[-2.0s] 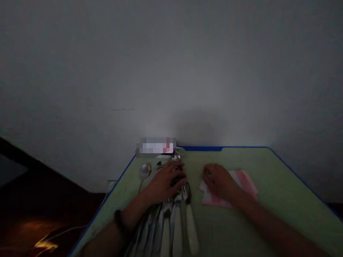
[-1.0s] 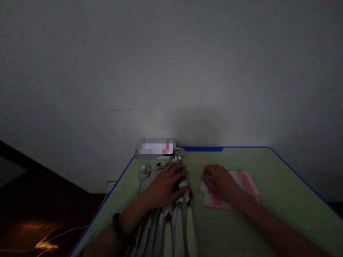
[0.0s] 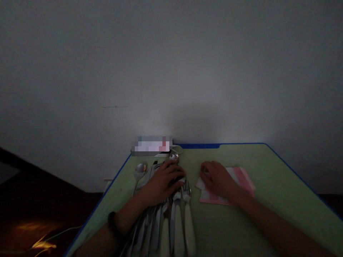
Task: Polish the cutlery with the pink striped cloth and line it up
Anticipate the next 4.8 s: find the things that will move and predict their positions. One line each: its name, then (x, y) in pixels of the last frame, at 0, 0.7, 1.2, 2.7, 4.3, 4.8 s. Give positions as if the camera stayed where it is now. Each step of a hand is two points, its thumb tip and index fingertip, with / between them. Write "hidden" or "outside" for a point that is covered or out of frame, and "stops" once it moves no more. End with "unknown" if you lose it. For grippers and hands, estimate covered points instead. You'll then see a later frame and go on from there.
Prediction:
white-handled fork: (188, 214) (188, 214) (188, 214) (210, 193) (199, 180) (200, 181)
pink and white striped cloth: (228, 185) (228, 185) (228, 185) (235, 196) (233, 192) (233, 192)
left hand: (183, 183)/(188, 177) (177, 173)/(178, 163) (157, 166)/(150, 153) (185, 179)/(189, 169) (183, 175)/(186, 163) (150, 173)/(147, 173)
right hand: (202, 174)/(202, 173) (202, 173)/(202, 172) (203, 174)/(202, 172) (201, 180)/(209, 188) (204, 167)/(204, 175) (204, 167)/(204, 175)

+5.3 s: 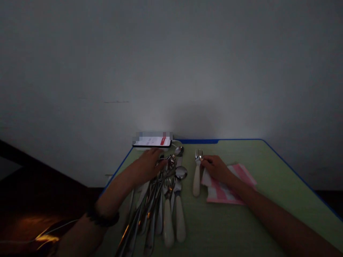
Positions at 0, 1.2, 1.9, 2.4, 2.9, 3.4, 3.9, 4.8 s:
white-handled fork: (197, 171) (198, 171) (199, 138) (194, 139) (185, 138) (198, 129) (183, 121) (180, 122)
pink and white striped cloth: (229, 184) (229, 184) (211, 165) (219, 158) (227, 151) (207, 149) (197, 152) (198, 145)
left hand: (171, 162)/(172, 152) (183, 169)/(184, 157) (201, 159)/(197, 171) (188, 151)/(189, 160) (183, 145)/(180, 154) (201, 137)/(198, 152) (185, 133)/(185, 139) (187, 130)/(187, 134)
right hand: (203, 162)/(203, 169) (202, 161)/(203, 168) (207, 129)/(204, 140) unknown

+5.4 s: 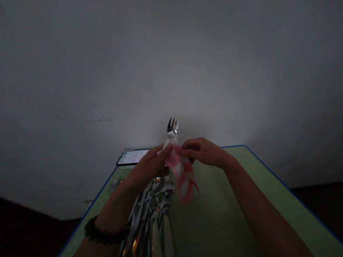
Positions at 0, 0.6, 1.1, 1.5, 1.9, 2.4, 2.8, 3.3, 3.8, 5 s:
white-handled fork: (169, 141) (159, 142) (158, 143) (140, 142) (162, 142) (138, 136) (132, 136) (130, 134) (126, 137) (176, 142)
pink and white striped cloth: (180, 168) (180, 158) (183, 157) (189, 159) (175, 173) (162, 163) (165, 151) (175, 144) (177, 146) (187, 136)
left hand: (176, 146)/(172, 158) (166, 148)/(163, 155) (169, 147)/(164, 158) (154, 147)/(155, 153) (168, 156)/(173, 160) (158, 149)/(152, 146) (155, 139)/(151, 135) (153, 149)/(135, 147) (151, 153)/(134, 150) (181, 147)/(179, 159)
right hand: (181, 153)/(181, 156) (190, 139)/(192, 144) (185, 141)/(185, 145) (196, 132)/(194, 136) (190, 136)/(188, 141) (199, 159)/(194, 154) (191, 146)/(182, 134) (205, 133)/(198, 135) (200, 137)/(198, 123) (201, 120)/(189, 123)

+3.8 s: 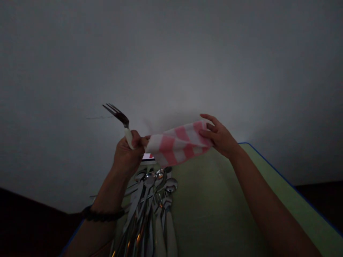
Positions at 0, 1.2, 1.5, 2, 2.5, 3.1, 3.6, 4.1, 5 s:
white-handled fork: (128, 133) (177, 138) (180, 140) (184, 144) (188, 148) (179, 149) (171, 150) (168, 147) (173, 151)
pink and white striped cloth: (179, 143) (189, 132) (183, 136) (181, 133) (203, 122) (185, 131) (190, 155) (181, 136) (193, 152)
left hand: (153, 149)/(136, 147) (182, 143)/(181, 156) (184, 148)/(183, 163) (189, 153)/(189, 164) (188, 151)/(194, 161) (186, 148)/(182, 162) (163, 149)/(166, 152) (165, 151)/(162, 164) (169, 153)/(165, 162)
right hand: (202, 133)/(200, 120) (203, 116)/(190, 119) (185, 128)/(182, 127) (191, 123)/(179, 136) (213, 113)/(201, 114) (188, 127)/(186, 128) (191, 157)/(185, 150) (185, 133)/(181, 133) (194, 153)/(186, 149)

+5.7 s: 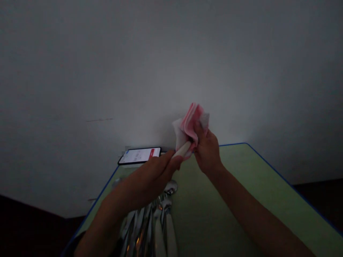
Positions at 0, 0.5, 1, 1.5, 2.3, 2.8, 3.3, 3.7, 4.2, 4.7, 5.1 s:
white-handled fork: (187, 146) (170, 128) (184, 146) (177, 147) (170, 137) (174, 143) (175, 136) (187, 129) (194, 131) (182, 131) (186, 126)
pink and white striped cloth: (191, 129) (198, 123) (184, 131) (184, 133) (190, 143) (194, 145) (191, 142) (200, 124) (203, 119) (195, 125) (204, 119)
left hand: (179, 159)/(178, 168) (158, 142)/(158, 159) (182, 160)/(188, 151) (175, 157)/(174, 167) (146, 141)/(147, 130) (151, 147)/(154, 139) (159, 137)/(157, 129) (171, 133)/(171, 134) (181, 137)/(181, 151) (176, 130)/(176, 139) (179, 133)/(175, 148)
right hand: (199, 123)/(190, 128) (204, 118)/(191, 109) (195, 126)/(182, 129) (188, 132)/(186, 132) (192, 143)/(186, 138) (193, 144)/(188, 142) (192, 138)/(189, 138) (205, 119)/(200, 122) (214, 113)/(204, 114) (199, 124)/(196, 126) (215, 113)/(204, 114)

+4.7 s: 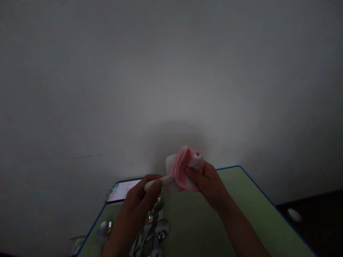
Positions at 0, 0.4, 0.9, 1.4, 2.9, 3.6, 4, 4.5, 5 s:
white-handled fork: (170, 178) (173, 175) (173, 174) (172, 179) (169, 188) (174, 177) (175, 179) (175, 190) (169, 178)
pink and white striped cloth: (184, 169) (192, 161) (188, 166) (186, 166) (183, 173) (189, 169) (189, 168) (183, 172) (186, 184)
left hand: (163, 181)/(164, 187) (165, 187)/(162, 201) (170, 189)/(169, 198) (169, 191)/(169, 202) (164, 198)/(168, 203) (160, 191)/(164, 181) (164, 194)/(168, 187) (171, 204)/(171, 216) (151, 187)/(154, 175)
right hand: (187, 170)/(185, 168) (202, 157)/(192, 154) (198, 161)/(189, 157) (193, 168)/(190, 163) (185, 170)/(184, 172) (190, 166)/(188, 166) (194, 162)/(188, 164) (188, 166)/(186, 167) (184, 182)/(182, 174)

